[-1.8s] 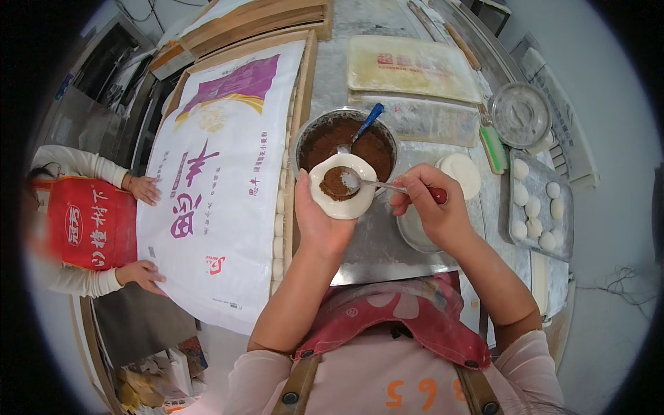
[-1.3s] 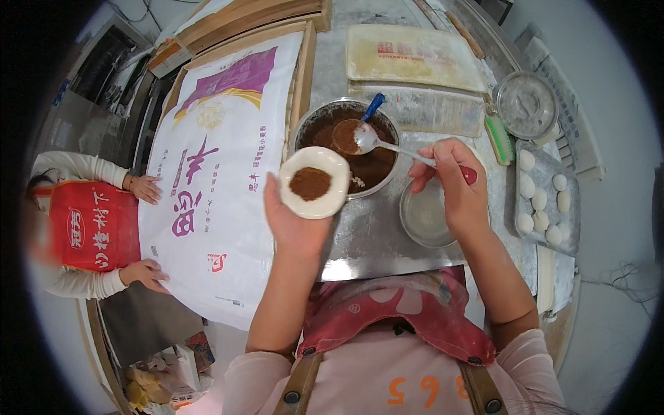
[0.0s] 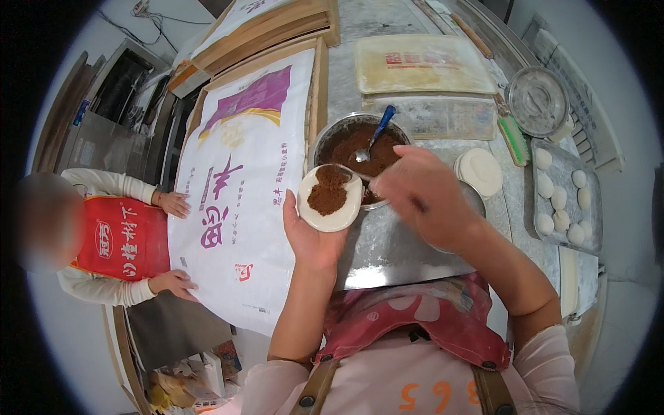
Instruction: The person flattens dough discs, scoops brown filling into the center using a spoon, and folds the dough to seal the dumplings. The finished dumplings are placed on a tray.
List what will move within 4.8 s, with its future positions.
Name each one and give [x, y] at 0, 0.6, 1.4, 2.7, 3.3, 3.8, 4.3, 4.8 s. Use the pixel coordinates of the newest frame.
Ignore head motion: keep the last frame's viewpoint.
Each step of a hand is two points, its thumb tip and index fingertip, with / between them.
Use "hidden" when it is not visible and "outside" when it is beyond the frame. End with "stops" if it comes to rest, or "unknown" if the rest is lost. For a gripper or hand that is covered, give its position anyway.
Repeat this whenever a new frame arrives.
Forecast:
white dough disc (dumpling wrapper): [330, 197] [332, 206] [326, 212] [374, 238] [382, 244] [381, 274] [384, 263] [376, 253]
metal spoon with red handle: [368, 178] [378, 182] [396, 177] [370, 194] stops
left hand: [288, 193]/[320, 171] [291, 199]/[321, 175] [285, 206]/[314, 183] [366, 233]/[377, 198] [333, 230]/[363, 190] [371, 275]/[391, 223] [375, 263]/[394, 224] [366, 243]/[393, 221]
right hand: [377, 200]/[379, 190] [395, 199]/[391, 199] [425, 175]/[408, 184] [386, 254]/[387, 220] [399, 249]/[395, 219] [388, 292]/[382, 250] [391, 276]/[387, 254] [384, 260]/[377, 241]

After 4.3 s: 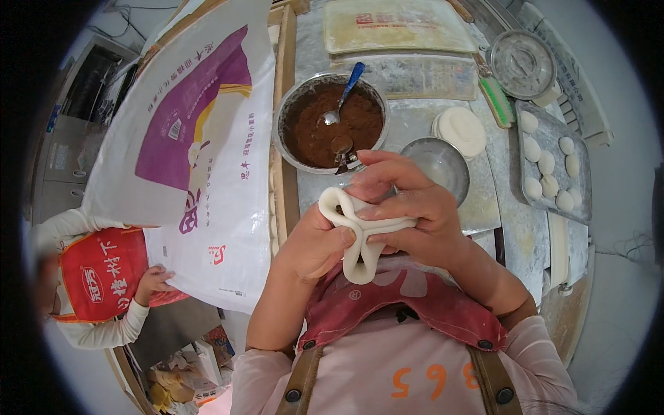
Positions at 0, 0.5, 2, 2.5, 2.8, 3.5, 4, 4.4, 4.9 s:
white dough disc (dumpling wrapper): [360, 230] [345, 222] [343, 228] [345, 230] [348, 235] [339, 245] [351, 279] [360, 304] [363, 313]
left hand: [348, 231]/[368, 186] [338, 209]/[368, 184] [325, 212]/[377, 206] [328, 223]/[376, 203] [333, 221]/[373, 199] [301, 225]/[372, 214] [319, 261]/[370, 220] [343, 274]/[372, 229] [354, 280]/[378, 229]
right hand: [369, 245]/[362, 219] [360, 227]/[348, 205] [378, 223]/[375, 208] [365, 235]/[363, 214] [370, 244]/[370, 212] [375, 241]/[364, 218] [374, 259]/[361, 241] [372, 280]/[364, 269] [375, 286]/[365, 270]

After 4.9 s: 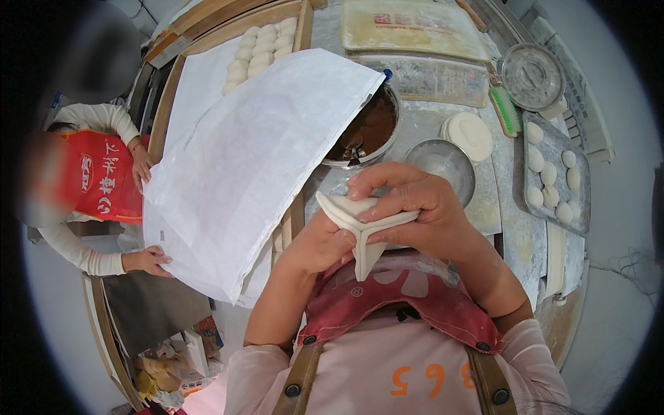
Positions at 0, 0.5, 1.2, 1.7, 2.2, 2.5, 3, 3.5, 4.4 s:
white dough disc (dumpling wrapper): [362, 230] [357, 224] [329, 196] [272, 156] [199, 131] [196, 132] [214, 118] stops
white dough disc: [470, 136] [470, 136] [470, 136] [470, 136] [470, 136] [476, 136] [475, 141] [461, 186] [379, 230]
left hand: [351, 230]/[379, 196] [351, 221]/[381, 197] [313, 196]/[318, 168] [256, 152]/[255, 144] [193, 136]/[196, 130] [184, 142]/[183, 130] [239, 167]/[240, 144] [365, 220]/[386, 203] [339, 214]/[379, 198]
right hand: [372, 244]/[364, 221] [368, 231]/[359, 215] [347, 208]/[351, 199] [412, 177]/[410, 140] [496, 165]/[499, 157] [480, 142]/[486, 137] [474, 135]/[484, 125] [457, 197]/[467, 179] [431, 223]/[442, 180]

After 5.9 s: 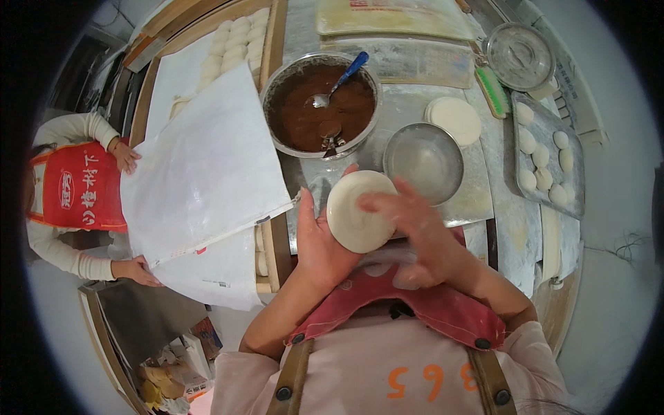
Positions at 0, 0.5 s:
right hand: [390, 281]/[375, 203] [365, 255]/[371, 181]

